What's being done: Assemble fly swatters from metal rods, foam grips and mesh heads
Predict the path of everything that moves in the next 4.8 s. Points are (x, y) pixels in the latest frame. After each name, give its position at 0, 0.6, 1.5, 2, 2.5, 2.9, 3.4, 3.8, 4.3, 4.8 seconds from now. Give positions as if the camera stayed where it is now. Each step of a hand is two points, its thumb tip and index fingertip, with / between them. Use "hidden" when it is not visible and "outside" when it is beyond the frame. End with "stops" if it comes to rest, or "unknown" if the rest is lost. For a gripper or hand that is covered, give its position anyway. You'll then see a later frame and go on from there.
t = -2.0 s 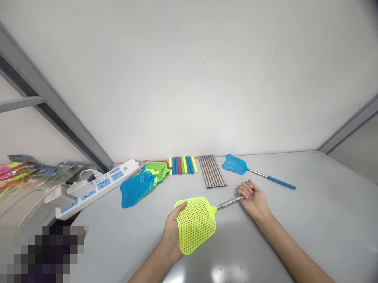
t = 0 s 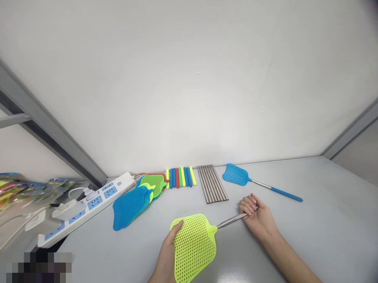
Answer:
neon yellow mesh swatter head with metal rod: (198, 244) (198, 244) (196, 247) (193, 247) (191, 246) (191, 247) (192, 245) (191, 239) (190, 236) (189, 240)
right hand: (250, 195)/(257, 204) (251, 194)/(257, 204) (246, 197)/(254, 204) (244, 198)/(252, 205) (245, 197)/(252, 205) (244, 197)/(252, 205) (243, 197)/(250, 204) stops

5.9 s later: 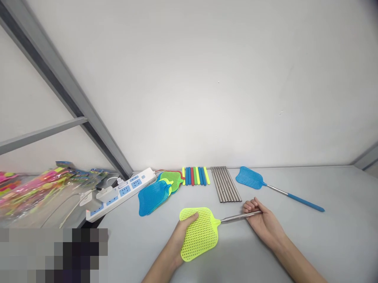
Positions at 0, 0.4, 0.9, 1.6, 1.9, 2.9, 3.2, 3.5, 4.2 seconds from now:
neon yellow mesh swatter head with metal rod: (203, 232) (198, 228) (195, 227) (196, 229) (196, 228) (194, 227) (193, 226) (190, 222) (188, 227)
left hand: (199, 214)/(206, 218) (196, 213)/(201, 214) (194, 211)/(199, 210) (194, 212)/(198, 211) (193, 210)/(198, 210) (191, 209)/(195, 210) (190, 209)/(194, 208) (186, 204)/(175, 189) (204, 228)/(209, 229)
right hand: (254, 199)/(259, 205) (249, 201)/(253, 209) (250, 199)/(253, 208) (249, 200)/(252, 208) (249, 200)/(251, 208) (248, 201)/(250, 210) (248, 200)/(248, 209) (248, 202)/(245, 212) (245, 205)/(241, 217)

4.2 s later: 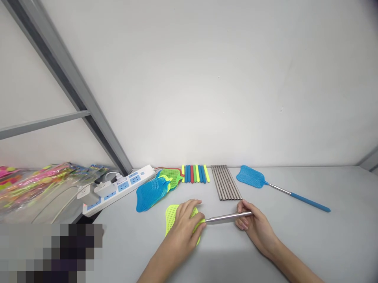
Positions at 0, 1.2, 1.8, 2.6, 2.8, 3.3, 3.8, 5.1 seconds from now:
neon yellow mesh swatter head with metal rod: (185, 222) (174, 237) (172, 235) (172, 233) (171, 231) (171, 229) stops
neon yellow foam grip: (207, 173) (207, 173) (207, 173) (207, 173) (207, 173) (209, 173) (210, 169) (227, 154)
right hand: (246, 201)/(242, 213) (240, 210)/(227, 207) (239, 180)/(224, 175) (217, 166)/(211, 167) (215, 168)/(210, 169) (214, 169)/(213, 170) (220, 164)/(215, 161) (249, 145)/(237, 143)

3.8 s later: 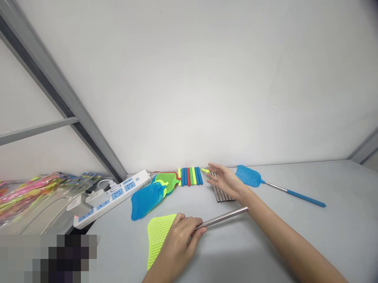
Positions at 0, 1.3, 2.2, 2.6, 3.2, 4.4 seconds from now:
neon yellow mesh swatter head with metal rod: (167, 236) (166, 236) (155, 243) stops
neon yellow foam grip: (206, 171) (221, 155) (230, 157) (215, 166) (223, 165) (223, 169)
left hand: (203, 230)/(204, 228) (201, 229)/(202, 226) (187, 213)/(187, 212) (187, 213)/(188, 212) (189, 215)/(190, 214) (189, 215)/(190, 213)
right hand: (215, 165)/(211, 163) (242, 145)/(231, 144) (240, 152)/(233, 149) (228, 166)/(223, 158) (233, 156)/(230, 152) (233, 154)/(228, 152)

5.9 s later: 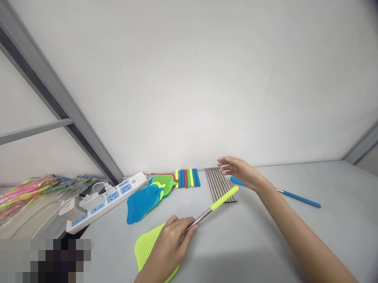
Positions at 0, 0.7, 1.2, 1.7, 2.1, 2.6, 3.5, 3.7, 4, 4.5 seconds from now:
neon yellow mesh swatter head with metal rod: (155, 248) (157, 258) (155, 261) (153, 264) (152, 266) (150, 268) outside (212, 281) (231, 267) outside
neon yellow foam grip: (224, 198) (225, 207) (221, 211) (217, 216) (216, 217) (214, 216) (194, 196) (180, 199) (171, 208) (183, 211)
left hand: (194, 230)/(197, 226) (200, 238)/(206, 232) (200, 239)/(204, 237) (201, 239)/(201, 248) (201, 239)/(199, 251) (199, 234)/(194, 250) (193, 219)/(195, 227) (194, 217)/(194, 223) (196, 219)/(194, 227) (206, 227)/(202, 240)
right hand: (227, 158)/(219, 161) (214, 169)/(206, 173) (212, 168)/(203, 180) (211, 168)/(201, 184) (212, 169)/(201, 184) (209, 173)/(206, 180) (215, 218)/(205, 226) (212, 227)/(203, 240) (209, 226)/(202, 247) (212, 241)/(204, 259)

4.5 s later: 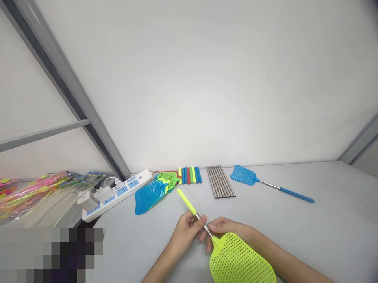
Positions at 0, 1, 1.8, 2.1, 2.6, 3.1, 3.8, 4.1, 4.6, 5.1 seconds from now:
neon yellow mesh swatter head with metal rod: (237, 261) (198, 207) (191, 200) (193, 196) (177, 216) (176, 216) (180, 225) stops
neon yellow foam grip: (187, 201) (247, 201) (245, 206) (243, 206) (234, 215) (238, 219) (242, 220) (242, 219) (241, 218) (242, 215)
left hand: (206, 215)/(203, 226) (181, 198)/(198, 200) (182, 200)/(188, 199) (180, 202)/(190, 196) (205, 212)/(203, 212) (199, 210)/(198, 224) (206, 215)/(207, 229) (206, 214)/(206, 237) (205, 213)/(205, 240) (202, 212)/(204, 239)
right hand: (212, 226)/(205, 241) (224, 196)/(212, 194) (222, 199)/(217, 204) (223, 198)/(216, 202) (213, 212)/(212, 221) (212, 214)/(214, 226) (208, 216)/(214, 228) (208, 216)/(214, 228) (208, 216)/(215, 227) (209, 215)/(215, 224)

